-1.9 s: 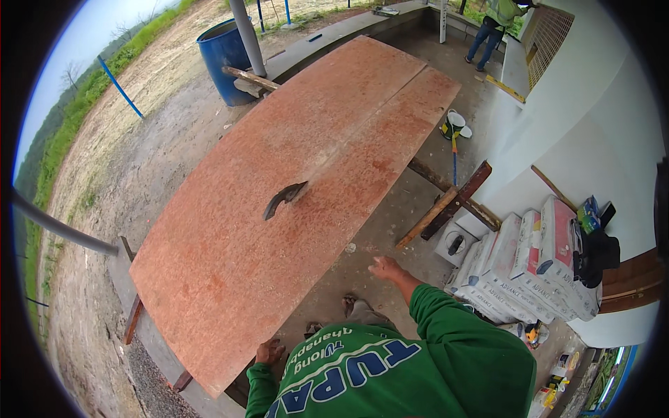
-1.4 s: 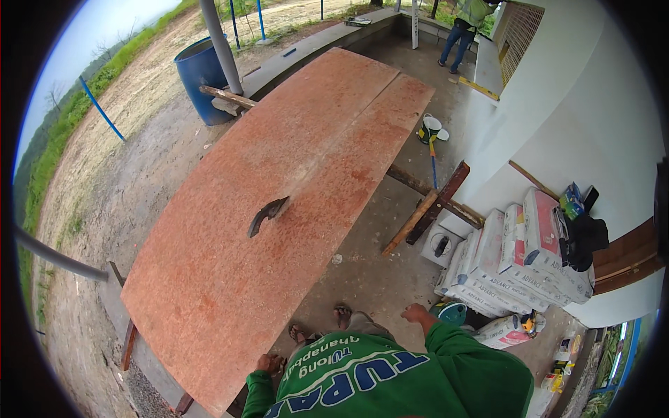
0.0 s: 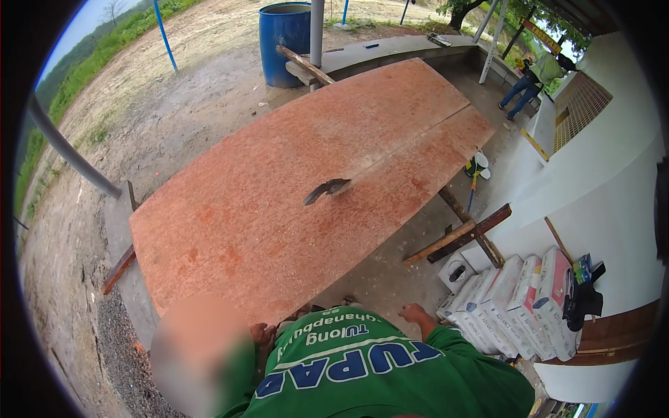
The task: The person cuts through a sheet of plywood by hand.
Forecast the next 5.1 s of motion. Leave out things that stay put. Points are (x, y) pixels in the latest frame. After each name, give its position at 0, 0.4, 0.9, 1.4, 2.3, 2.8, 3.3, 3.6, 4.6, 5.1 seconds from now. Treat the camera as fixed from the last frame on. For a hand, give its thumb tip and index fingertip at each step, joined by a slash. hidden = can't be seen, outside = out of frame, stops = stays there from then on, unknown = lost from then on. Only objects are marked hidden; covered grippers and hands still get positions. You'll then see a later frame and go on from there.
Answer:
left hand: (271, 324)/(266, 325) (268, 341)/(266, 343) (275, 336)/(269, 340) (277, 315)/(272, 315) (272, 312)/(266, 312) (261, 321)/(257, 320) (251, 312)/(247, 308) (257, 313)/(252, 309) (250, 340)/(246, 336) (254, 324)/(248, 318)
right hand: (398, 313)/(400, 308) (392, 289)/(390, 281) (369, 278)/(373, 263) (386, 288)/(389, 280) (372, 275)/(375, 269) (344, 267)/(337, 274) (361, 310)/(376, 303) (370, 317)/(381, 313) (372, 298)/(376, 298) (353, 343)/(304, 349)

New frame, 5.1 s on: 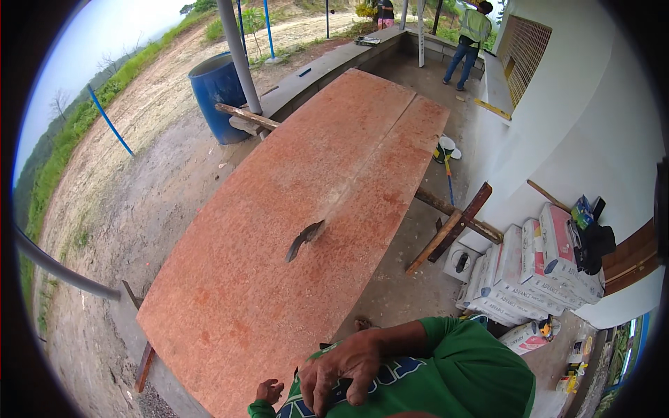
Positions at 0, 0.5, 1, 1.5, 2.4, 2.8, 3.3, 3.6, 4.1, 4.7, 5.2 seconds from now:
left hand: (284, 382)/(277, 378) (282, 381)/(278, 380) (280, 369)/(274, 366) (289, 367)/(283, 364) (283, 351)/(277, 348) (285, 363)/(292, 367) (295, 359)/(288, 354) (291, 359)/(288, 358) (284, 356)/(282, 354) (282, 361)/(286, 361) (290, 364)/(292, 365)
right hand: (363, 399)/(324, 410) (355, 408)/(318, 413) (351, 413)/(308, 413) (324, 315)/(315, 314) (376, 315)/(378, 309) (397, 335)/(395, 334) (384, 325)/(380, 320) (391, 331)/(388, 327) (387, 330)/(384, 328) (381, 337)/(380, 334) (370, 341)/(376, 335)

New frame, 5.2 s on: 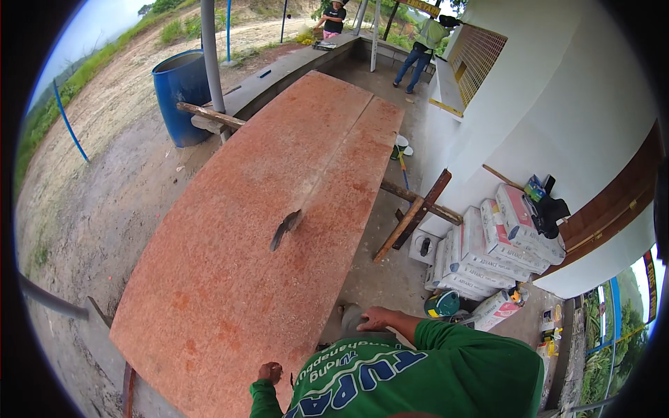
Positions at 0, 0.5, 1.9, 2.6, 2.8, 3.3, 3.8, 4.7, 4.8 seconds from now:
left hand: (281, 363)/(283, 365) (305, 368)/(312, 372) (317, 358)/(317, 367) (300, 350)/(301, 366) (277, 362)/(279, 375) (289, 332)/(289, 346) (280, 332)/(282, 346) (281, 332)/(279, 342) (285, 334)/(282, 343)
right hand: (360, 324)/(363, 319) (366, 323)/(368, 321) (386, 312)/(384, 307) (299, 230)/(289, 218) (277, 209)/(267, 199) (293, 198)/(279, 186) (281, 200)/(268, 190) (280, 218)/(271, 209) (282, 219)/(271, 209)

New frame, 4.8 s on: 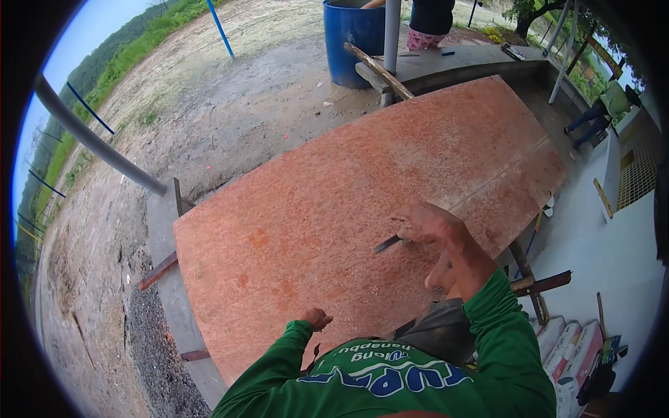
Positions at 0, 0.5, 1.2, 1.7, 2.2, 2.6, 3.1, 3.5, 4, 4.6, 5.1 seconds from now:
hand saw with a dark handle: (389, 243) (389, 243) (415, 228) (416, 228) (393, 236) (407, 227) (387, 242) (400, 232) (413, 233) (409, 232) (415, 226)
left hand: (332, 316)/(324, 320) (369, 304)/(361, 291) (403, 243)/(397, 228) (396, 245)/(391, 237) (347, 279)/(345, 259) (373, 258)/(374, 245) (344, 278)/(349, 263) (364, 266)/(368, 256) (390, 249)/(393, 238) (391, 243)/(399, 234) (391, 251)/(393, 238)
right hand: (401, 232)/(396, 213) (421, 237)/(421, 222) (392, 300)/(391, 292) (397, 294)/(399, 288) (386, 292)/(388, 281) (410, 303)/(407, 289) (428, 296)/(421, 285) (431, 294)/(432, 288) (429, 296)/(430, 285) (451, 308)/(456, 291) (429, 251)/(448, 238)

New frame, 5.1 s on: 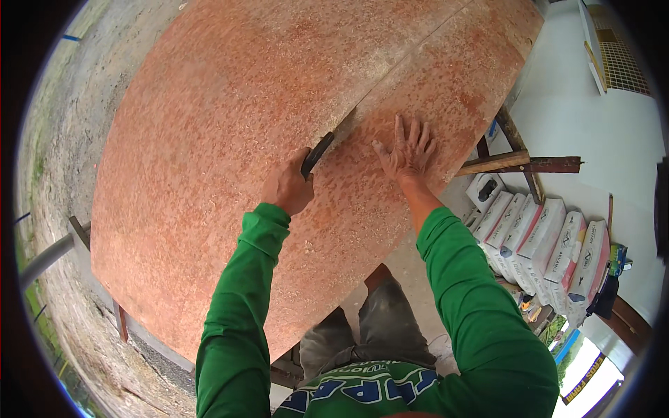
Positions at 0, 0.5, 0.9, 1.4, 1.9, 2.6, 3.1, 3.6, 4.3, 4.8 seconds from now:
hand saw with a dark handle: (329, 139) (297, 180) (317, 148) (320, 148) (310, 145) (305, 155) (328, 148) (307, 179) (324, 154) (307, 170)
left hand: (311, 171)/(308, 147) (287, 235)/(270, 203) (302, 186)/(299, 162) (312, 182)/(303, 156) (301, 178)/(294, 152) (295, 214)/(282, 172) (304, 192)/(303, 169) (278, 231)/(278, 206) (304, 188)/(304, 173) (278, 221)/(278, 197)

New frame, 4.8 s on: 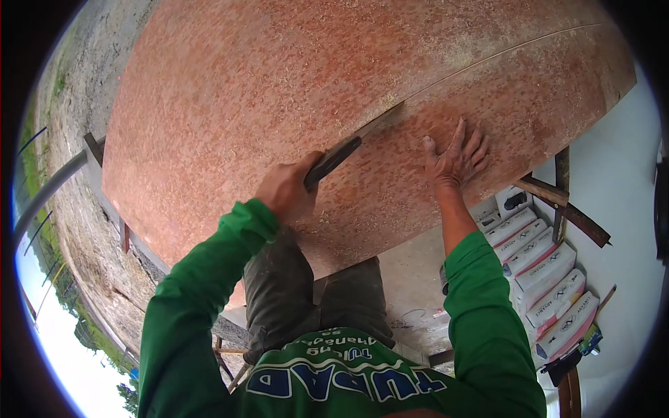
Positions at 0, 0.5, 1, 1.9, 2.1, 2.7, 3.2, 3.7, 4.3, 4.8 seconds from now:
hand saw with a dark handle: (353, 143) (312, 195) (301, 206) (364, 145) (294, 207) (299, 207) (310, 197) (354, 156) (334, 173) (358, 153)
left hand: (309, 188)/(316, 164) (270, 237)/(276, 208) (251, 260)/(257, 231) (314, 187)/(325, 164) (245, 262)/(252, 231) (245, 272)/(250, 238) (267, 245)/(272, 215) (317, 198)/(321, 177) (295, 215)/(301, 187) (309, 198)/(317, 171)

